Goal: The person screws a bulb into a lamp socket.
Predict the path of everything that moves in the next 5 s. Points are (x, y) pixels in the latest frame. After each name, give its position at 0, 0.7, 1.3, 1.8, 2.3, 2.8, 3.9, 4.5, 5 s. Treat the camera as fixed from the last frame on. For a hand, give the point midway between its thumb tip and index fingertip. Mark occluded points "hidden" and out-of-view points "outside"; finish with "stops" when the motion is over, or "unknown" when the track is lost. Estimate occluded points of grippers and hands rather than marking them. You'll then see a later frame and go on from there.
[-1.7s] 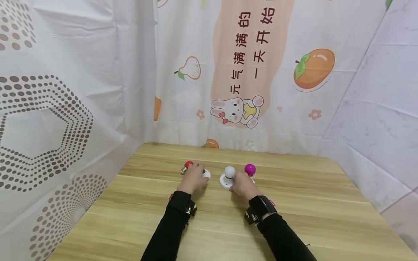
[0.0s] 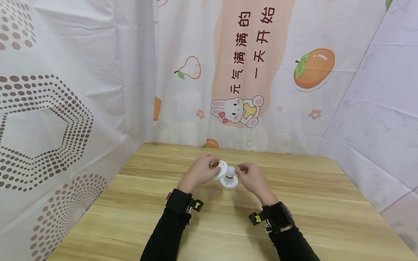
white round lamp socket: (220, 169) (229, 171) (231, 168) (233, 162) (229, 160) (226, 156) (205, 144) stops
red light bulb: (188, 174) (188, 174) (188, 174) (188, 174) (188, 174) (188, 174) (188, 174) (188, 179) (188, 182)
left hand: (225, 165) (234, 169) (237, 166) (237, 162) (234, 159) (230, 156) (208, 140) stops
right hand: (240, 170) (238, 170) (243, 167) (245, 162) (240, 165) (234, 168) (192, 181) unknown

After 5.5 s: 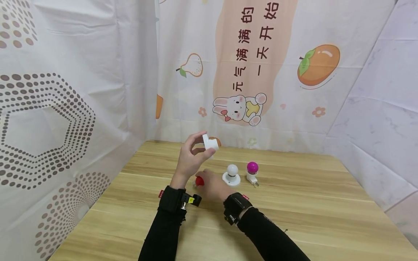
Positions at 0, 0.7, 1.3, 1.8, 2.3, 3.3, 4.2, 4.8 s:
white round lamp socket: (210, 144) (212, 145) (215, 147) (215, 148) (218, 151) (222, 155) stops
red light bulb: (199, 181) (218, 173) (231, 167) (239, 161) (243, 156) (242, 157) stops
left hand: (214, 141) (216, 142) (219, 144) (220, 146) (223, 148) (228, 150) (230, 152) (231, 153)
right hand: (200, 184) (217, 175) (231, 168) (241, 161) (247, 155) (245, 156) stops

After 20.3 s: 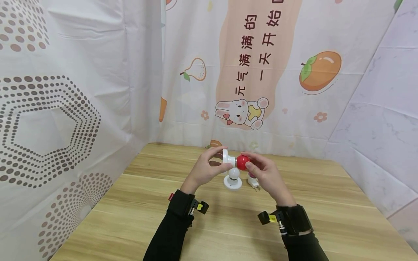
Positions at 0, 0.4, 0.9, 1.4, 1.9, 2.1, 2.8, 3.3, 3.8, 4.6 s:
white round lamp socket: (228, 159) (228, 160) (229, 160) (228, 160) (228, 159) (226, 157) (226, 158) (223, 160) (217, 165) (207, 177)
red light bulb: (242, 162) (242, 163) (243, 163) (242, 162) (242, 160) (240, 157) (239, 151) (235, 151) (222, 154) (208, 167)
left hand: (234, 157) (234, 158) (234, 159) (234, 158) (232, 155) (230, 153) (229, 157) (226, 161) (220, 167) (210, 182)
right hand: (247, 160) (248, 159) (248, 159) (248, 158) (249, 156) (247, 158) (233, 166) (232, 168) (223, 171) (213, 185)

